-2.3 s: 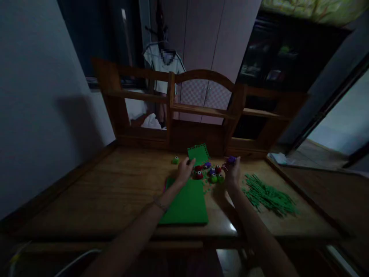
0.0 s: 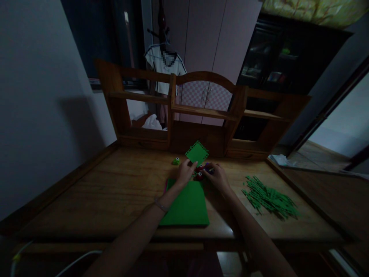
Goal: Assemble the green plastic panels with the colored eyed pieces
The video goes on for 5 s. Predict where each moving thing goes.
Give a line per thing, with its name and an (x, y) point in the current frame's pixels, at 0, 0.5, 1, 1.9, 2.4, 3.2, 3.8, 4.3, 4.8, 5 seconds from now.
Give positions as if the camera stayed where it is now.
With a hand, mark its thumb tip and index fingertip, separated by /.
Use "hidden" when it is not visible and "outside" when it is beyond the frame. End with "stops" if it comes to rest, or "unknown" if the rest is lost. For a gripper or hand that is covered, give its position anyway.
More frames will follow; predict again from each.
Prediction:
green sheet with punched border: (197, 153) (197, 152) (196, 154) (202, 156) (204, 157) stops
purple eyed craft punch: (210, 169) (214, 158) (207, 160) (205, 164) (206, 164) stops
right hand: (203, 171)/(206, 169) (214, 161)/(214, 158) (209, 163)/(206, 161) (206, 166)/(206, 166) stops

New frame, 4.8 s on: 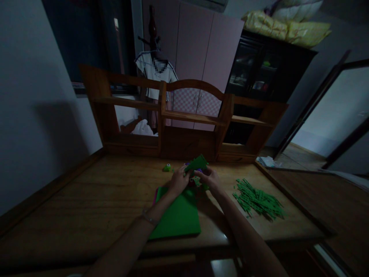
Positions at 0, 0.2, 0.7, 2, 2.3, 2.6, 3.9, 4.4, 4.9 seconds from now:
green sheet with punched border: (197, 163) (196, 162) (193, 161) (186, 158) (183, 157) stops
purple eyed craft punch: (199, 171) (199, 171) (197, 169) (199, 175) (200, 176) (210, 170) (204, 174) (203, 175) (200, 170)
left hand: (191, 171)/(193, 167) (193, 170)/(194, 172) (190, 168)/(191, 172) (186, 166)/(184, 173) (184, 165)/(182, 173) (184, 165)/(183, 171) (187, 167)/(185, 169) stops
right hand: (197, 173)/(198, 170) (198, 172)/(198, 169) (196, 173)/(197, 171) (194, 177)/(196, 172) (194, 177)/(194, 174) (205, 167)/(204, 168) (203, 176)/(203, 174) (203, 177)/(202, 175) (199, 172)/(201, 170)

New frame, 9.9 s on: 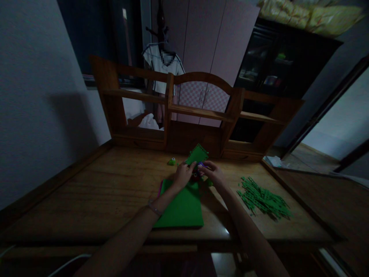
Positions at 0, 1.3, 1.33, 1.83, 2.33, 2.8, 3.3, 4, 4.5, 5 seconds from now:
right hand: (201, 168)/(202, 166) (200, 169)/(201, 165) (200, 169)/(201, 166) (200, 169)/(200, 166) (200, 169)/(201, 166) (201, 168)/(202, 167) (201, 168)/(201, 165) (208, 161)/(204, 164) (212, 159)/(208, 165) (209, 161)/(206, 165)

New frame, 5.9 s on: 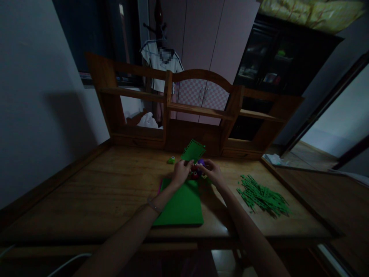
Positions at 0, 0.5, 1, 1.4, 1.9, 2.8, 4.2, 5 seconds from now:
green sheet with punched border: (193, 152) (193, 151) (197, 152) (199, 154) (199, 152) (201, 154) stops

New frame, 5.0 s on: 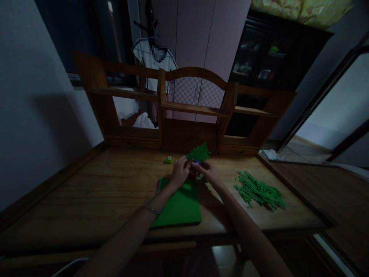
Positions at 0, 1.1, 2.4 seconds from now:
green sheet with punched border: (198, 153) (198, 154) (186, 150)

